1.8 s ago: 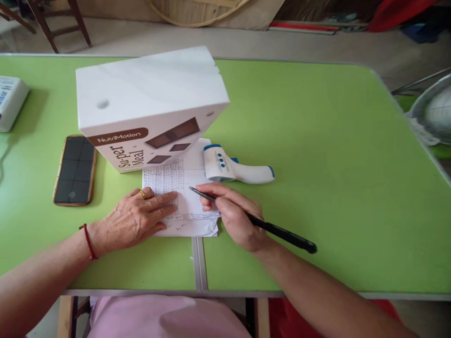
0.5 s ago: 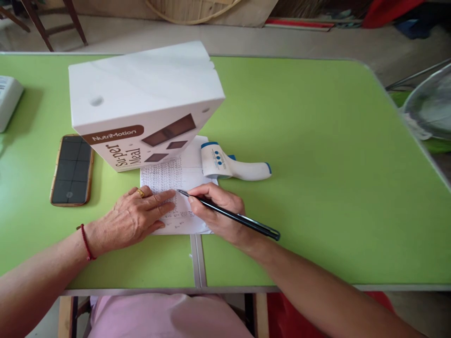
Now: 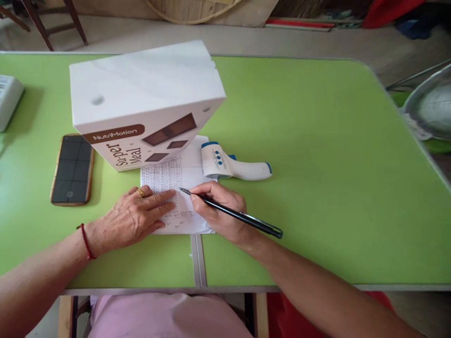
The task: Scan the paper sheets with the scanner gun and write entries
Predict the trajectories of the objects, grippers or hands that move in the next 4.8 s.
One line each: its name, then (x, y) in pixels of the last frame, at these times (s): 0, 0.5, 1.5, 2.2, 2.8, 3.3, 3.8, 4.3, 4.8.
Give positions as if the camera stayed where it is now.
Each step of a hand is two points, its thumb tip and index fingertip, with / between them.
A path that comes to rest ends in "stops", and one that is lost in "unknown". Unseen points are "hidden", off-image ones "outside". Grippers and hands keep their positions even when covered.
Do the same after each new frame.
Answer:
white NutriMotion meal box: (147, 106) (147, 106) (147, 106) (147, 106) (147, 106) (147, 106) (144, 112) (130, 117) (166, 156)
black pen: (232, 212) (234, 212) (237, 210) (237, 210) (236, 209) (226, 218) (207, 216) (207, 222) (207, 222)
left hand: (163, 219)/(172, 207) (163, 219)/(171, 208) (163, 218)/(170, 207) (162, 218)/(171, 207) (163, 218)/(171, 207) (125, 172)/(92, 149) (138, 164)/(114, 131) (133, 169)/(114, 139) (143, 185)/(137, 158)
right hand: (192, 196)/(190, 197) (193, 196)/(192, 197) (198, 194)/(197, 198) (197, 194)/(195, 197) (195, 194)/(193, 197) (203, 196)/(190, 195) (216, 197)/(192, 193) (230, 173)/(228, 149) (221, 169)/(230, 148)

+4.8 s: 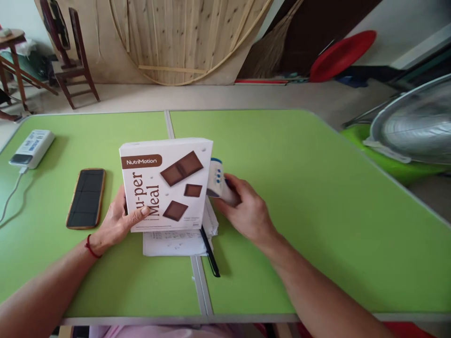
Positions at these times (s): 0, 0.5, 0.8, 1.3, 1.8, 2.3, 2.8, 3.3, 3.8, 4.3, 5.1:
white NutriMotion meal box: (166, 185) (169, 186) (167, 187) (166, 186) (168, 186) (173, 183) (175, 182) (173, 180) (173, 181) (168, 167) (160, 147)
black pen: (210, 252) (210, 252) (210, 252) (210, 252) (210, 252) (210, 252) (210, 252) (210, 252) (210, 252) (210, 252) (206, 232)
white and blue scanner gun: (221, 185) (239, 239) (217, 239) (219, 235) (206, 241) (204, 238) (207, 234) (207, 232) (207, 233) (226, 185) (226, 189)
left hand: (149, 207)/(143, 186) (157, 217)/(146, 187) (157, 216)/(146, 191) (156, 215)/(145, 187) (158, 221)/(147, 188) (162, 226)/(152, 187) (162, 231)/(152, 185) (162, 228)/(152, 188) (164, 228)/(156, 192) unknown
right hand: (214, 195)/(219, 178) (225, 259)/(207, 238) (208, 259)/(201, 248) (209, 257)/(201, 238) (198, 268)/(195, 247) (186, 262)/(187, 243) (188, 255)/(191, 247) (189, 255)/(190, 245) (193, 257)/(193, 245) (220, 201)/(218, 177) (197, 220)/(198, 215)

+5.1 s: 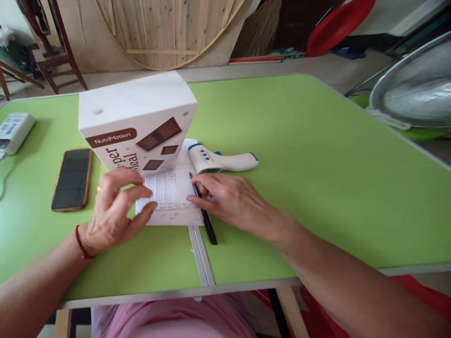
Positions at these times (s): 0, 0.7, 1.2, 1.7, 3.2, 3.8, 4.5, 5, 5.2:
black pen: (204, 210) (236, 175) (228, 173) (221, 179) (224, 178) (227, 175) (227, 176) (225, 177) (229, 174)
left hand: (149, 198)/(149, 191) (169, 215)/(175, 202) (174, 214)/(178, 198) stops
right hand: (192, 192)/(192, 188) (211, 168)/(198, 175) (190, 184)/(194, 183) (185, 184)/(189, 189) (187, 183)/(194, 188) (193, 182)/(198, 187) (193, 183)/(197, 187) (193, 182)/(196, 187) (195, 181)/(199, 184)

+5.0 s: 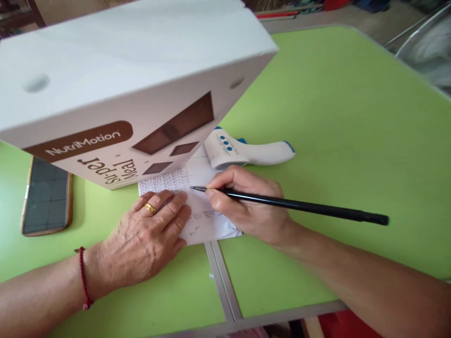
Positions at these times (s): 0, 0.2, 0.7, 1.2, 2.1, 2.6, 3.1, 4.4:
white NutriMotion meal box: (137, 95) (137, 95) (137, 95) (149, 111) (165, 133) (169, 131) (164, 130) (162, 131)
black pen: (289, 205) (303, 204) (245, 213) (138, 242) stops
white and blue scanner gun: (245, 150) (245, 150) (245, 150) (227, 147) (212, 220) (203, 227) (204, 226) (210, 220)
left hand: (184, 234)/(189, 210) (183, 233)/(188, 210) (185, 239)/(187, 222) unknown
right hand: (208, 189)/(215, 198) (212, 188)/(219, 195) (226, 182)/(200, 184) (241, 166)/(223, 148) (204, 268)/(194, 243) (195, 271)/(183, 241) (199, 267)/(184, 244) (203, 258)/(196, 235)

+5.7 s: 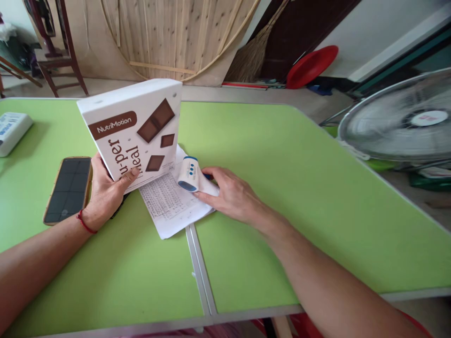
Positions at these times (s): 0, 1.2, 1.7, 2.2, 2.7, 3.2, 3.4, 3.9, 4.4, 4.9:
white NutriMotion meal box: (135, 136) (121, 122) (140, 125) (168, 131) stops
black pen: (118, 207) (114, 211) (219, 231) (244, 211) (221, 213) (229, 214) (229, 217) (221, 221) (216, 224) (217, 222)
white and blue scanner gun: (197, 179) (215, 190) stops
stack of handwritten paper sheets: (173, 196) (167, 212) stops
left hand: (141, 169)/(113, 153) (131, 161)/(106, 152) (138, 168)/(117, 146) (138, 192)/(117, 152) (177, 291)/(179, 232) stops
right hand: (194, 191)/(198, 177) (131, 203)/(124, 199) (187, 216)/(185, 220) (209, 204)/(212, 203) (177, 211)/(179, 210) (180, 209)/(186, 214) (182, 209)/(187, 216) (176, 213)/(180, 218) stops

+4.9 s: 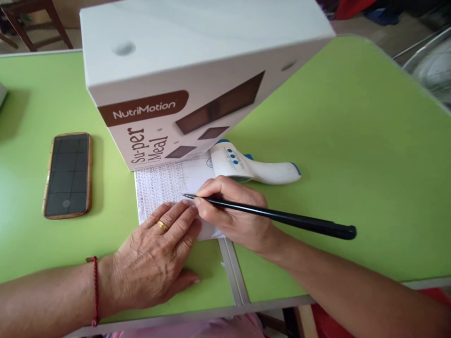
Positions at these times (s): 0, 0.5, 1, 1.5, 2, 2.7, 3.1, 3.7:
black pen: (269, 214) (272, 215) (271, 215) (279, 209) (279, 211) (275, 212) (275, 211) (215, 214)
left hand: (203, 280)/(200, 222) (202, 279)/(201, 221) (200, 280)/(199, 222) (201, 280)/(198, 223) (201, 280)/(199, 224) (203, 280)/(201, 224) (201, 280)/(200, 223) (147, 189)/(113, 176)
right hand: (198, 198)/(206, 207) (199, 196)/(208, 208) (200, 195)/(210, 206) (203, 194)/(211, 202) (205, 194)/(214, 206) (203, 195)/(210, 205) (202, 195)/(210, 205) (231, 192)/(201, 185)

